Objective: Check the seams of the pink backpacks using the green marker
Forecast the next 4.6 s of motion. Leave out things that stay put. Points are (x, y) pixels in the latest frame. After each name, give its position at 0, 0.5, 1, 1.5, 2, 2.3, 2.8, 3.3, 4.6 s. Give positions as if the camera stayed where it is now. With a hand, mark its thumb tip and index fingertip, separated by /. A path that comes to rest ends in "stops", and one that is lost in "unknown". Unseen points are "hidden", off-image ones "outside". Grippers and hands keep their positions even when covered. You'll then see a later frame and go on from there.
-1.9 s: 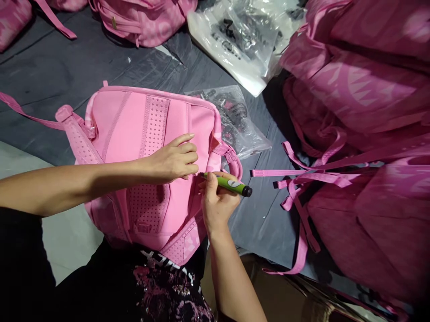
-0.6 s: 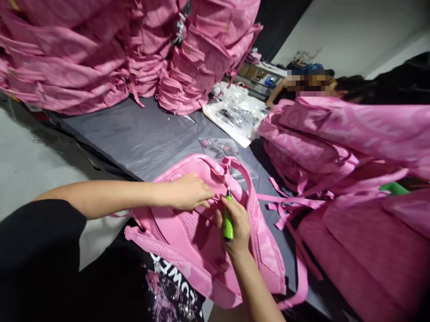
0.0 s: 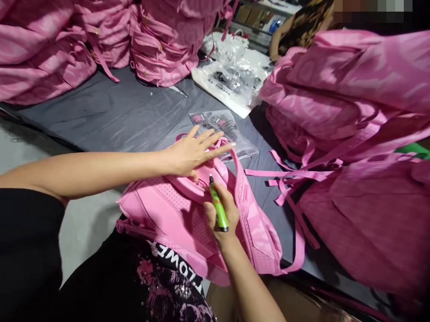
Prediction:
pink backpack with padded back: (198, 215) (196, 206) (195, 200) (190, 199) (191, 199) (190, 199) (191, 198) (198, 208) (202, 201)
green marker: (218, 206) (224, 190) (221, 183) (216, 181) (216, 181) (217, 182) (213, 180) (198, 181) (193, 176)
left hand: (198, 173)/(231, 148) (205, 166)/(231, 153) (202, 167)/(225, 150) (200, 166)/(223, 151) (201, 166)/(223, 151) (202, 167)/(224, 150) (202, 166)/(223, 150) (180, 173)/(210, 142) (173, 156)/(197, 139)
right hand: (203, 202)/(211, 186) (214, 189)/(210, 180) (211, 182)/(204, 175) (209, 180)/(203, 176) (207, 178)/(203, 175) (207, 178)/(203, 175) (205, 177)/(202, 174) (194, 179)/(188, 175) (183, 172)/(179, 166)

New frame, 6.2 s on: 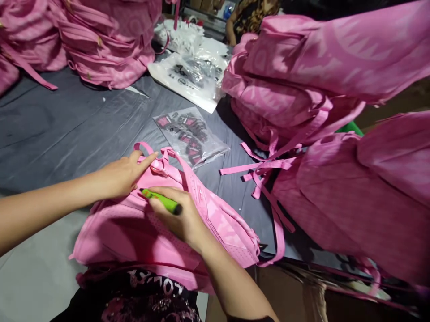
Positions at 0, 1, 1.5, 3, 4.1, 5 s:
pink backpack with padded back: (161, 228) (165, 228) (164, 233) (148, 227) (148, 233) (146, 231)
green marker: (162, 201) (242, 163) hidden (156, 192) (130, 192) (131, 192)
left hand: (134, 179)/(156, 154) (136, 179)/(157, 154) (135, 180)/(157, 154) (127, 202)/(121, 172) (119, 200)/(115, 177) (121, 198)/(117, 175)
right hand: (159, 198)/(151, 192) (224, 164)/(229, 164) unknown

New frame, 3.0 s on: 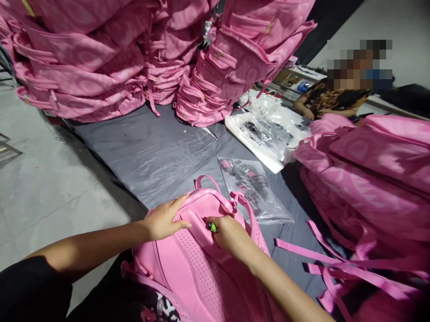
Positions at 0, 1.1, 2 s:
green marker: (212, 227) (196, 216) (195, 216)
left hand: (190, 224)/(192, 195) (180, 216)/(179, 194) (184, 216)/(183, 194)
right hand: (219, 233)/(207, 235) (192, 214)/(189, 209) (196, 212)/(190, 211)

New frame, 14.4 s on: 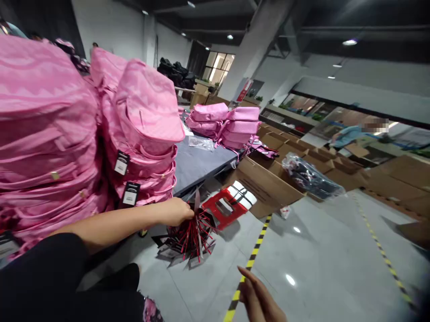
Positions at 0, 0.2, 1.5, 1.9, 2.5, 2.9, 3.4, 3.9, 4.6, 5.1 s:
bunch of red-stringed hang tags: (188, 237) (199, 214) (192, 159) (182, 159) (186, 158) (189, 162) stops
single black hang tag: hidden hidden hidden (196, 146) (195, 143) (182, 146) (167, 102) hidden hidden hidden
stack of pink backpacks: hidden hidden (158, 102) (158, 102) (158, 102) (158, 102) (159, 103) (164, 111) (195, 119) (201, 117)
left hand: (185, 217)/(186, 219) (205, 203)/(206, 206) (181, 155)/(176, 156) (170, 157)/(166, 158) (177, 156)/(174, 159) (181, 143)/(182, 146) (178, 107)/(176, 106) (182, 110)/(179, 111) (223, 128)/(221, 129) (224, 129)/(222, 128)
right hand: (241, 281)/(235, 268) (221, 227)/(216, 222) (198, 147)/(194, 150) (196, 142)/(194, 145) (192, 139)/(191, 142) (182, 142)/(178, 142) (171, 148)/(168, 146) (185, 148)/(183, 150) (219, 163)/(217, 165) (226, 137)/(226, 131)

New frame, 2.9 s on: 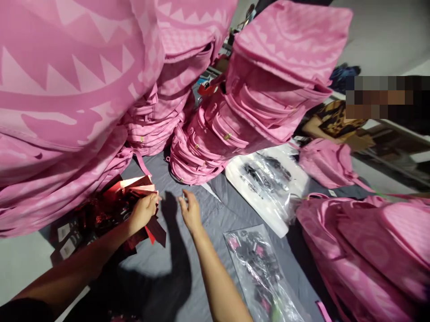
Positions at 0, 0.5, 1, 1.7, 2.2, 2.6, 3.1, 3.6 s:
single black hang tag: (157, 201) (233, 100) hidden hidden hidden hidden outside outside
stack of pink backpacks: (255, 98) (249, 105) (236, 123) (267, 207) (261, 224) (235, 258) stops
left hand: (158, 197)/(164, 203) (259, 132)/(263, 126) (255, 144)/(248, 142) outside outside unknown
right hand: (178, 198)/(177, 191) (178, 184)/(181, 180) (193, 215)/(189, 212) outside outside outside outside/(133, 316) outside

